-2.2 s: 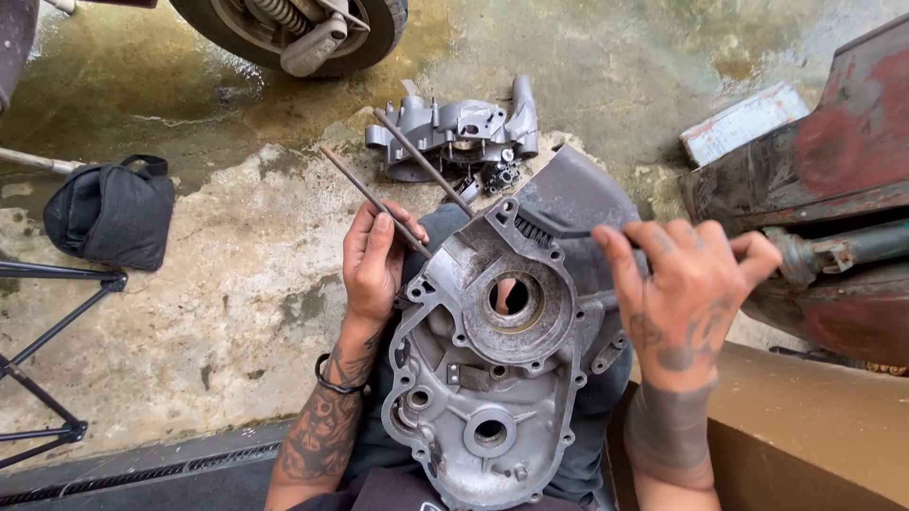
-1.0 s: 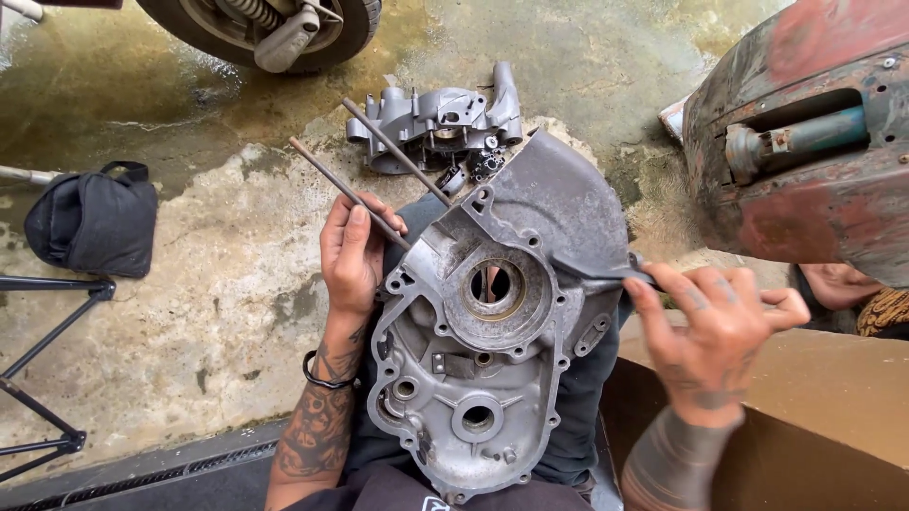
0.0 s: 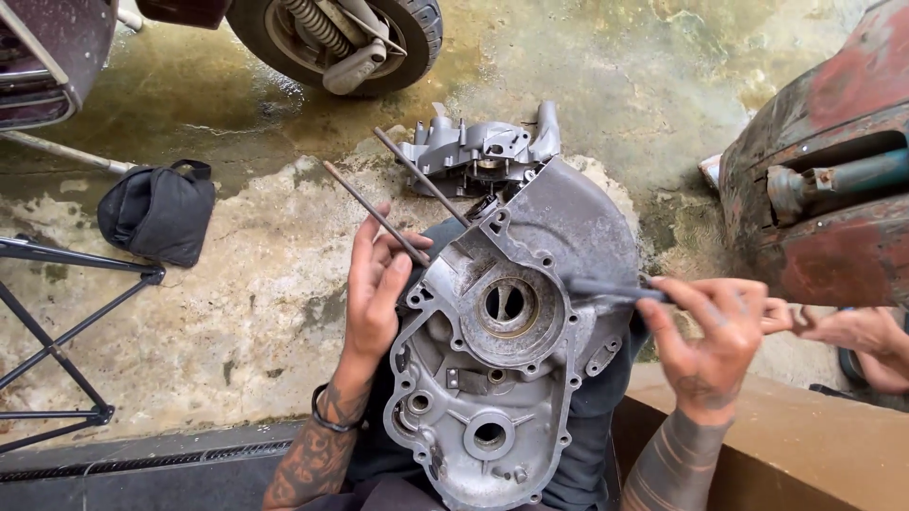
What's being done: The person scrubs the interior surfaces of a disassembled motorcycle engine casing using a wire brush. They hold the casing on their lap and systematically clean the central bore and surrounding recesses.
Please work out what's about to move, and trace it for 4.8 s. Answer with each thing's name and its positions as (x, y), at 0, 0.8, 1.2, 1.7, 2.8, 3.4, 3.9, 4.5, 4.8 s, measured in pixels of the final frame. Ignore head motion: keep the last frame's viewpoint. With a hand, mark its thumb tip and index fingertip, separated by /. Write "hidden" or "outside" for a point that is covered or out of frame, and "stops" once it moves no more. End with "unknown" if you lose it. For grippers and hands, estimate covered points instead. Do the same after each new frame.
grey engine casing half with two long studs: (500, 351) (466, 345) (478, 341) (503, 336) stops
black wire brush: (636, 294) (611, 278) (637, 265) (658, 280) (629, 286) (645, 276) (632, 279) (664, 261) (667, 262)
left hand: (404, 261)/(389, 207) (363, 360)/(298, 279) (390, 344)/(336, 266) (409, 321)/(389, 259) (400, 326)/(395, 278) stops
right hand: (639, 295)/(657, 280) (620, 284)/(633, 269) (647, 267)/(666, 255) (671, 283)/(686, 275) (639, 286)/(651, 276) (652, 276)/(666, 265) (635, 280)/(644, 264) (675, 258)/(687, 249) (678, 260)/(684, 250)

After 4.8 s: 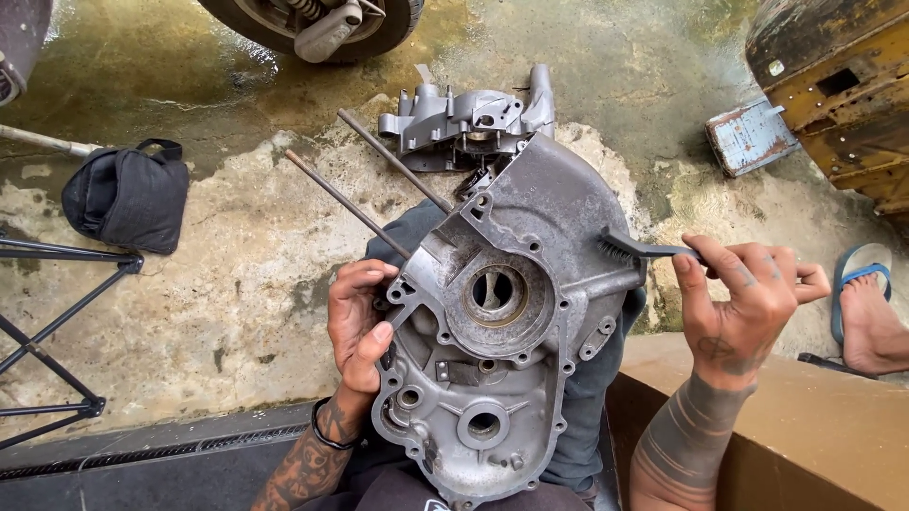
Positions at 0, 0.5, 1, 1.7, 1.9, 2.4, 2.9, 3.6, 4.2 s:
grey engine casing half with two long studs: (491, 338) (491, 338) (491, 340) (489, 340) (489, 340) (487, 345) (483, 346) (443, 420) (443, 444)
black wire brush: (668, 251) (661, 249) (639, 261) (623, 272) (646, 258) (624, 250) (594, 225) (598, 274) (641, 334)
left hand: (386, 329)/(378, 280) (385, 328)/(377, 279) (386, 329)/(380, 279) (384, 327)/(381, 280) (384, 327)/(380, 282) (386, 327)/(384, 282) (381, 332)/(377, 285) (332, 434)/(321, 377) (339, 429)/(328, 377)
right hand: (680, 250)/(686, 237) (672, 250)/(689, 235) (649, 267)/(665, 246) (631, 274)/(642, 255) (655, 259)/(670, 247) (633, 251)/(649, 238) (602, 233)/(605, 210) (615, 291)/(607, 260) (658, 358)/(658, 317)

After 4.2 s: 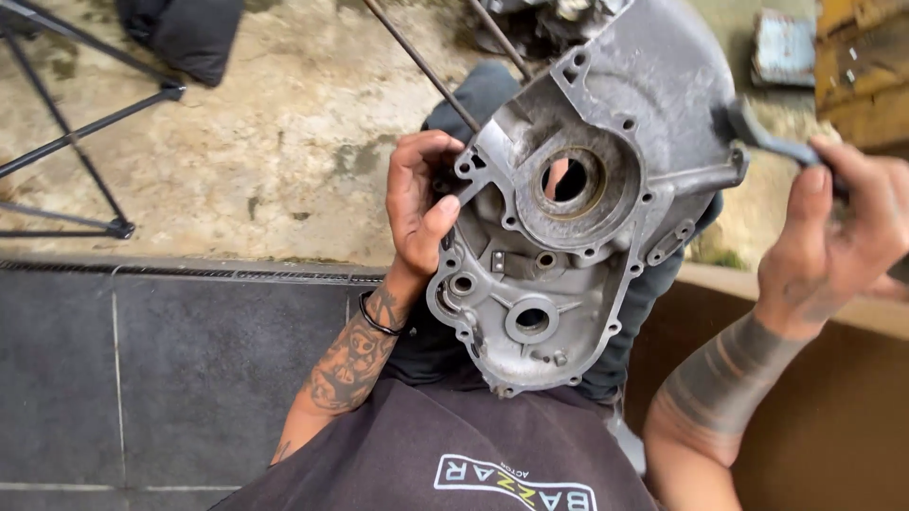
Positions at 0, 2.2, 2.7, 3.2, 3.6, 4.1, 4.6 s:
grey engine casing half with two long studs: (557, 231) (557, 170) (543, 164) (534, 148) (529, 145) (524, 157) (529, 160)
black wire brush: (790, 150) hidden outside (674, 75) (580, 112) (661, 123) (638, 205)
left hand: (452, 201)/(448, 147) (462, 153)/(450, 103) (447, 145)/(433, 93) (439, 126)/(428, 77) (437, 127)/(426, 80) (432, 137)/(422, 89) (433, 134)/(421, 85)
right hand: (813, 165)/(808, 139) (660, 20)/(671, 31) outside (703, 67)/(716, 61) (600, 82)/(621, 82) (679, 120)/(679, 113) (658, 205)/(665, 197)

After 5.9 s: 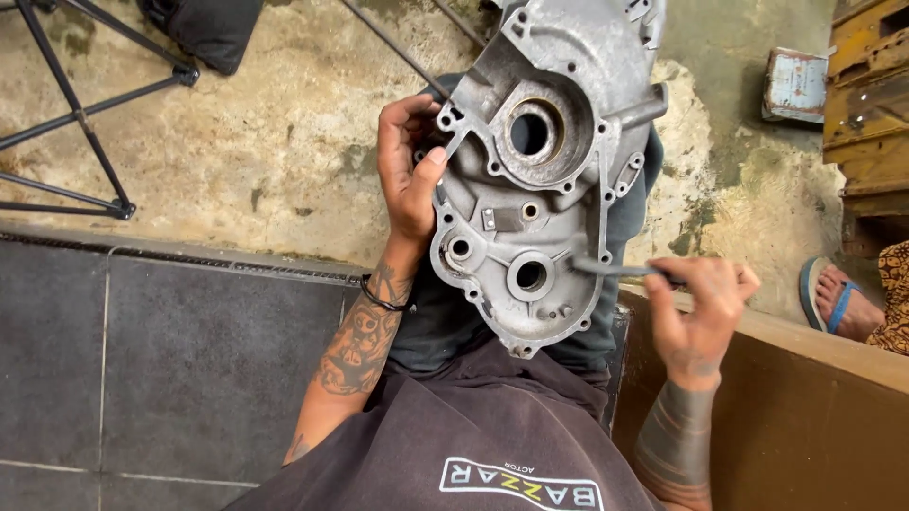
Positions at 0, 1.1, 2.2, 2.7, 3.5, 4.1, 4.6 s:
black wire brush: (632, 271) (610, 241) (607, 251) (581, 277) (576, 277) (615, 234) (706, 231)
right hand: (665, 269)/(669, 261) (623, 234)/(644, 228) (627, 247)/(644, 237) (605, 277)/(617, 257) (605, 270)/(618, 252) (620, 246)/(638, 235) (719, 241)/(720, 233)

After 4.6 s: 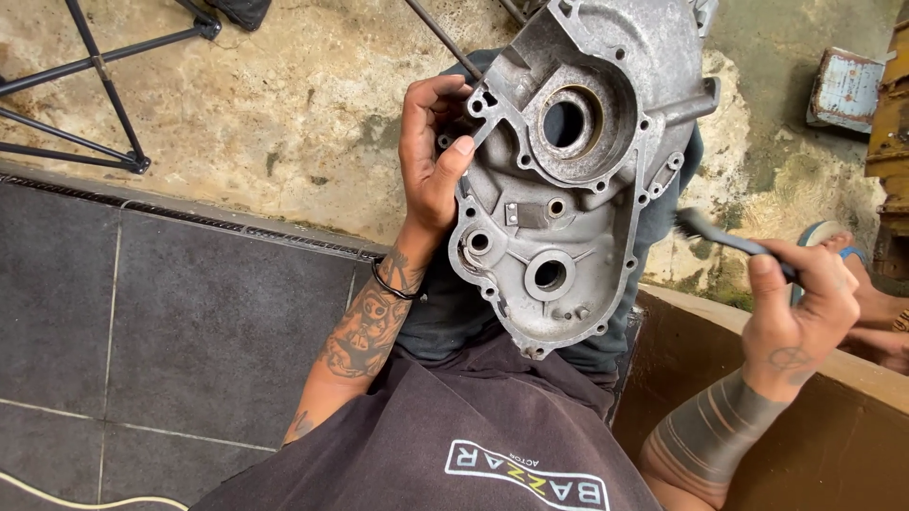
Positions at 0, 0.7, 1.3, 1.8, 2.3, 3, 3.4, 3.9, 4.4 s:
black wire brush: (739, 243) (662, 233) (623, 250) (625, 249) (624, 251) (643, 235) (594, 258) (606, 258) (577, 242)
right hand: (752, 256)/(752, 247) (666, 246)/(687, 237) (631, 254)/(650, 246) (636, 257)/(655, 249) (633, 261)/(655, 248) (644, 250)/(668, 243) (623, 262)/(646, 248) (632, 263)/(655, 250) (609, 244)/(628, 228)

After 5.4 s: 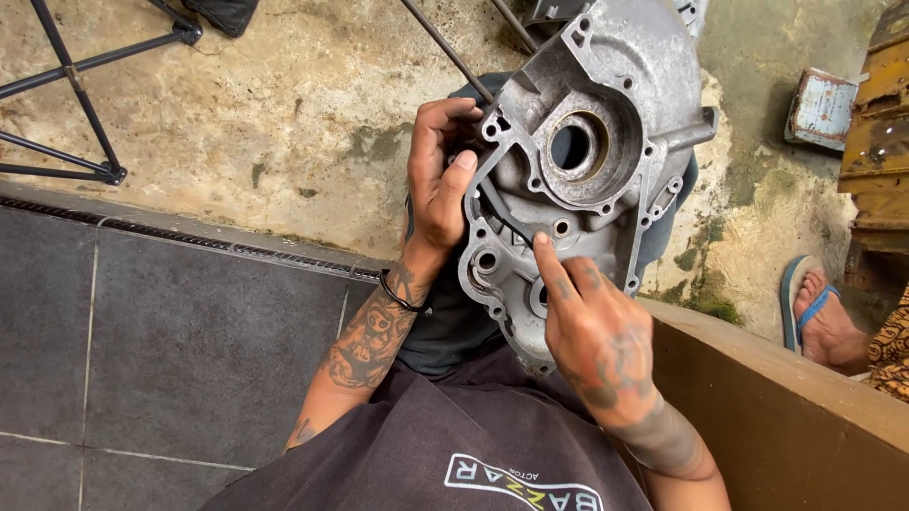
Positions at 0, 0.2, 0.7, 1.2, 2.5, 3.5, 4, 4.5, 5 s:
black wire brush: (520, 227) (566, 282) (529, 241) (547, 277) (560, 292) (589, 286) (596, 285) (601, 289) outside
left hand: (467, 154)/(469, 102) (468, 154)/(468, 104) (468, 153)/(469, 104) (470, 157)/(471, 107) (470, 157)/(472, 110) (465, 158)/(468, 114) (464, 160)/(466, 118) (460, 160)/(459, 121) (458, 161)/(456, 121)
right hand: (568, 288)/(543, 248) (621, 327)/(599, 296) (572, 296)/(552, 271) (580, 325)/(565, 285) (594, 340)/(579, 303) (616, 333)/(607, 291) (629, 331)/(619, 291) (632, 332)/(628, 294) (878, 261)/(865, 258)

